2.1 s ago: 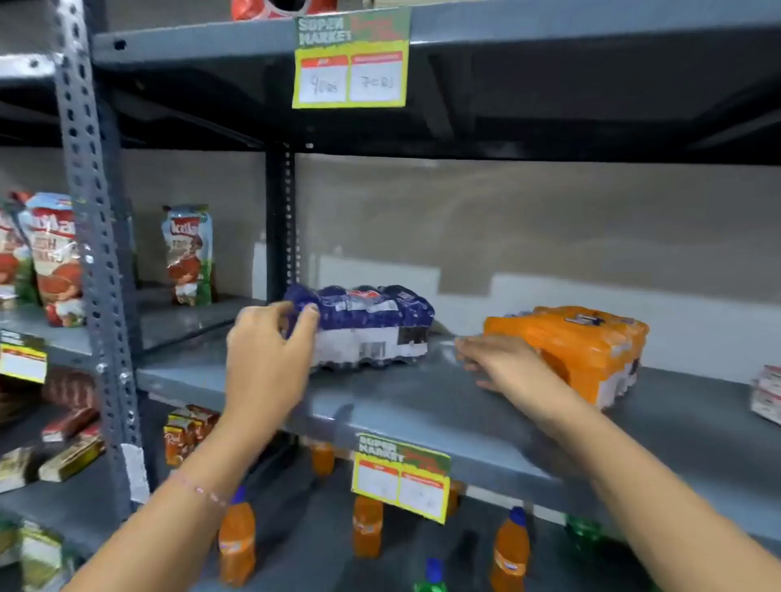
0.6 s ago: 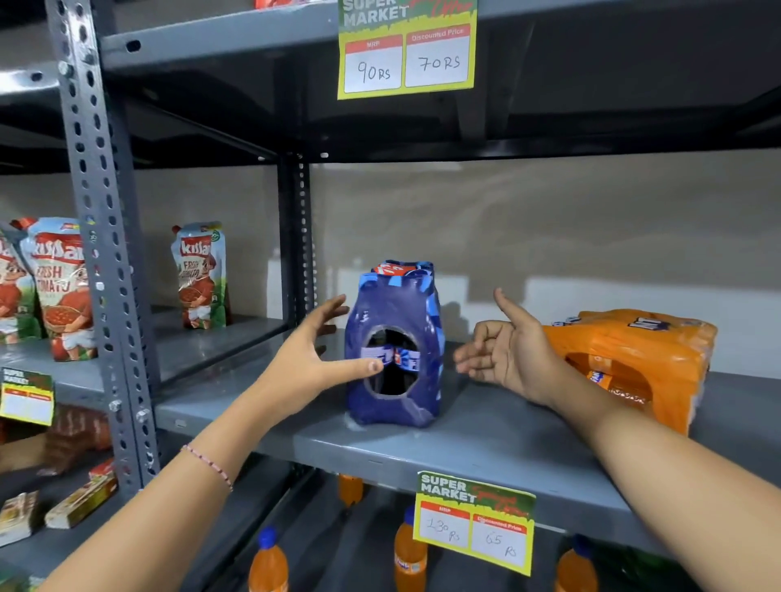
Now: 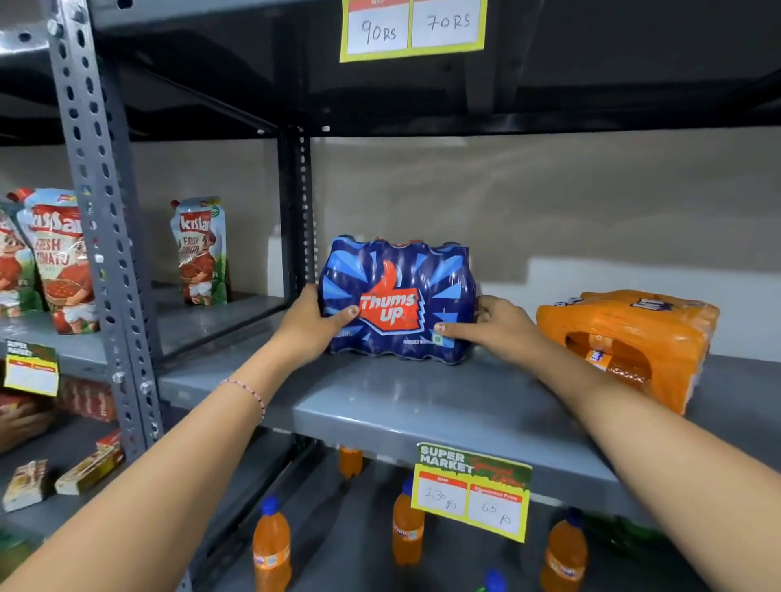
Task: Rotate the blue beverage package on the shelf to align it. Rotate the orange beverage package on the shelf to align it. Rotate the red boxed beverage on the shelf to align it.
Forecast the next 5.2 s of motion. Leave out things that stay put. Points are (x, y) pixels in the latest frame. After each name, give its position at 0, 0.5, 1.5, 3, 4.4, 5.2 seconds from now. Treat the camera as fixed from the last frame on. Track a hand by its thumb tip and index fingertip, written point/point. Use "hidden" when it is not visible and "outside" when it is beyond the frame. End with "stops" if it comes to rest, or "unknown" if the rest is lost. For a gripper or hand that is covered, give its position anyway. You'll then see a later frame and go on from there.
blue Thums Up bottle pack: (397, 300) (381, 330) (419, 329) stops
orange Fanta bottle pack: (632, 344) (632, 344) (630, 341) (698, 367) (706, 371) (743, 379)
left hand: (359, 306)/(334, 291) (319, 337)/(305, 311) (751, 324)/(652, 319) (745, 363)/(639, 309) (654, 409)/(589, 348) (771, 378)/(697, 290)
right hand: (436, 334)/(452, 310) (425, 379)/(448, 345) (684, 279)/(673, 312) outside/(772, 332) outside outside

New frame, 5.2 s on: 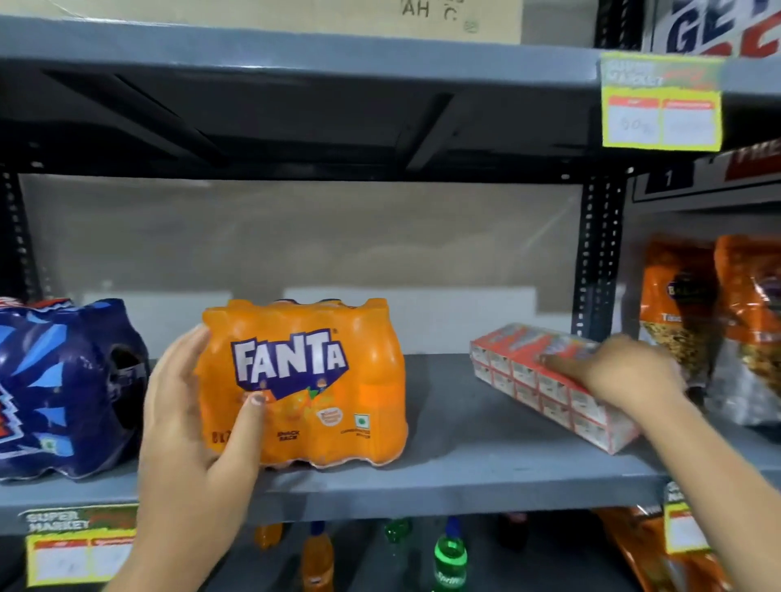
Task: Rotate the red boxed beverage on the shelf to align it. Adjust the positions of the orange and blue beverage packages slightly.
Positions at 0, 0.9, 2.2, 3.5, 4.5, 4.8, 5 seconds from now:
orange Fanta bottle pack: (303, 383) (303, 383) (303, 383) (303, 383) (366, 381) (399, 382) (399, 382)
red Maaza carton pack: (555, 383) (582, 405) (540, 385) (605, 400) (605, 400) (605, 400) hidden
left hand: (262, 389)/(213, 326) (457, 309)/(492, 344) (463, 341)/(480, 348) (474, 376)/(470, 358) (313, 405)/(288, 390) (101, 389)/(69, 330) outside
right hand: (539, 350)/(608, 370) (624, 402)/(591, 398) (625, 343)/(599, 352) (749, 377)/(745, 372) (452, 455)/(460, 429) (449, 469)/(473, 416) (181, 500)/(183, 449)

